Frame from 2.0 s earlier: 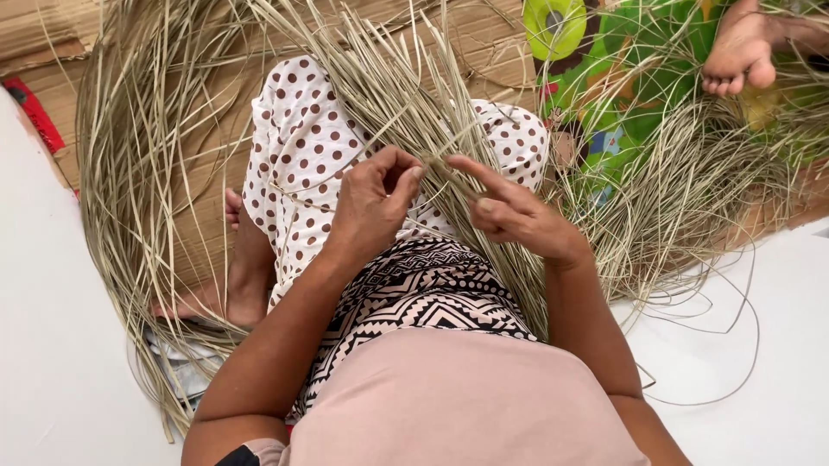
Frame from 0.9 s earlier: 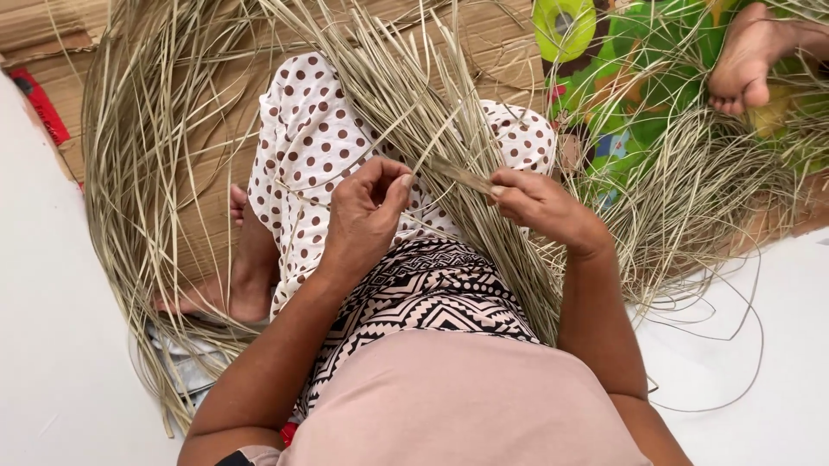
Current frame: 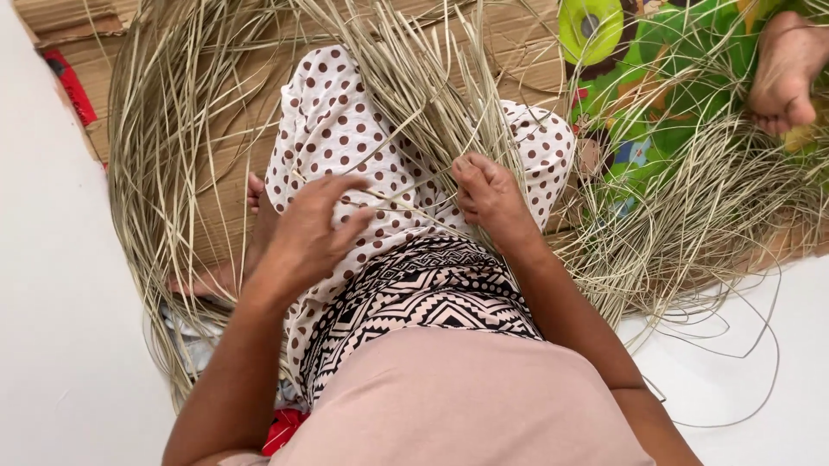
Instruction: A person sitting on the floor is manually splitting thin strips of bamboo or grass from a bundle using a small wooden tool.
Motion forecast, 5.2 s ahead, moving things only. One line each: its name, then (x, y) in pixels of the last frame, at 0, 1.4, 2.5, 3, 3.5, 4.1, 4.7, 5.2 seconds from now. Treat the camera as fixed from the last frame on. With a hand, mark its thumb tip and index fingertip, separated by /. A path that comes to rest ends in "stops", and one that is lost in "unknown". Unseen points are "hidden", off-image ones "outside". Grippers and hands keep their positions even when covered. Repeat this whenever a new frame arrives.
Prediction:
flat wooden splitting tool: hidden (513, 166) (517, 177) (574, 154) (467, 175) (514, 169) (481, 201) (502, 154)
thin dried grass strip: (404, 206) (459, 173) (464, 190) (441, 177) (453, 187) (429, 208) (462, 181) (458, 181)
left hand: (371, 213)/(370, 194) (452, 182)/(456, 182) (455, 198)/(461, 201) (432, 184)/(438, 182) (445, 191)/(451, 188) (412, 209)/(419, 210) (453, 182)/(462, 191) (436, 188)/(444, 177)
right hand: (459, 160)/(463, 187) (471, 166)/(468, 163) (487, 169)/(486, 168) (576, 134)/(548, 151) (473, 163)/(470, 196) (524, 157)/(518, 190) (482, 168)/(481, 200) (503, 162)/(504, 191)

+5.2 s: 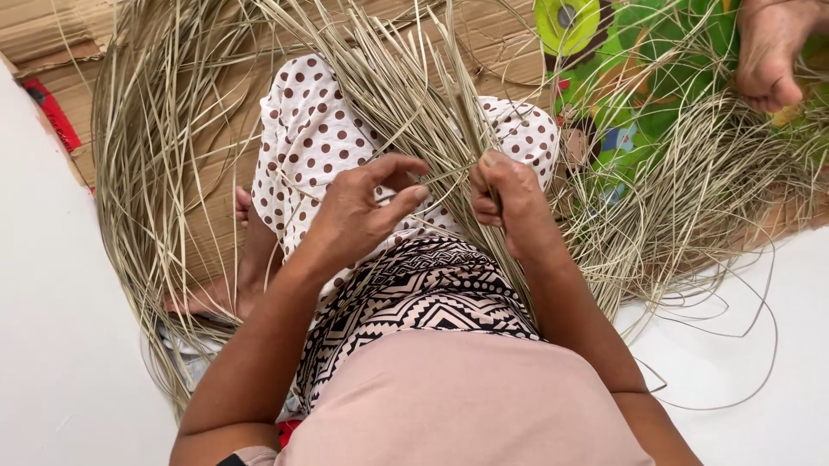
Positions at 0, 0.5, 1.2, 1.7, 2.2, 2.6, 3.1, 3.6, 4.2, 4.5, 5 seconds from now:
flat wooden splitting tool: (481, 150) (447, 189) (436, 170) (467, 174) (436, 176) (474, 120) (471, 115) (479, 181) (446, 171) (463, 194) (445, 167)
thin dried grass strip: (438, 180) (426, 195) (433, 186) (399, 201) (425, 178) (415, 200) (379, 224) (428, 159) (440, 180) (431, 199) (445, 192)
left hand: (415, 190)/(423, 178) (407, 198)/(417, 206) (425, 190)/(431, 194) (381, 201)/(387, 208) (418, 180)/(423, 184) (404, 206)/(410, 209) (371, 225)/(376, 226) (422, 164)/(433, 167) (430, 187)/(439, 196) (418, 205)/(428, 217) (436, 197)/(439, 190)
right hand: (482, 158)/(486, 187) (454, 173)/(455, 204) (440, 181)/(445, 203) (474, 166)/(470, 193) (448, 189)/(420, 156) (486, 131)/(469, 105) (484, 130)/(467, 105) (497, 184)/(469, 180) (452, 170)/(451, 192) (467, 172)/(460, 202) (456, 175)/(452, 195)

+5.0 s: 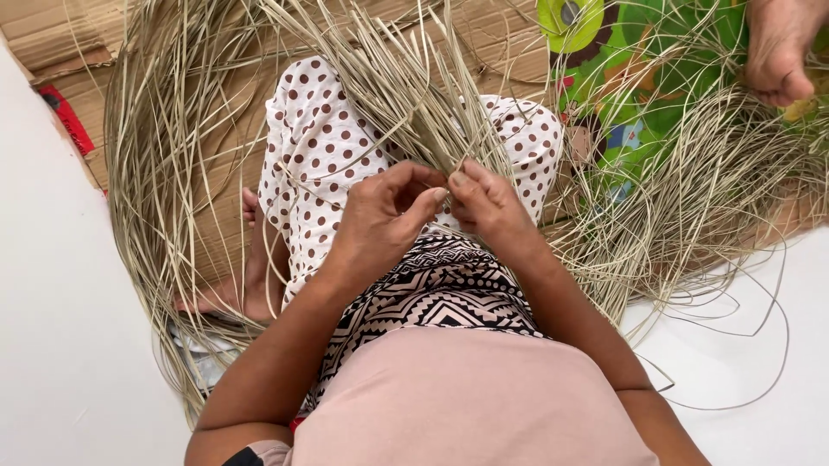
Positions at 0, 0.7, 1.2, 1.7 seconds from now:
flat wooden splitting tool: (447, 164) (494, 150) (488, 150) (449, 163)
thin dried grass strip: (447, 189) (444, 169) (441, 160) (429, 154)
left hand: (437, 194)/(441, 187) (432, 182)/(439, 177) (434, 167)/(435, 160) (424, 157)/(426, 153)
right hand: (458, 172)/(454, 192) (462, 153)/(449, 151) (455, 151)/(448, 153) (423, 184)/(425, 187)

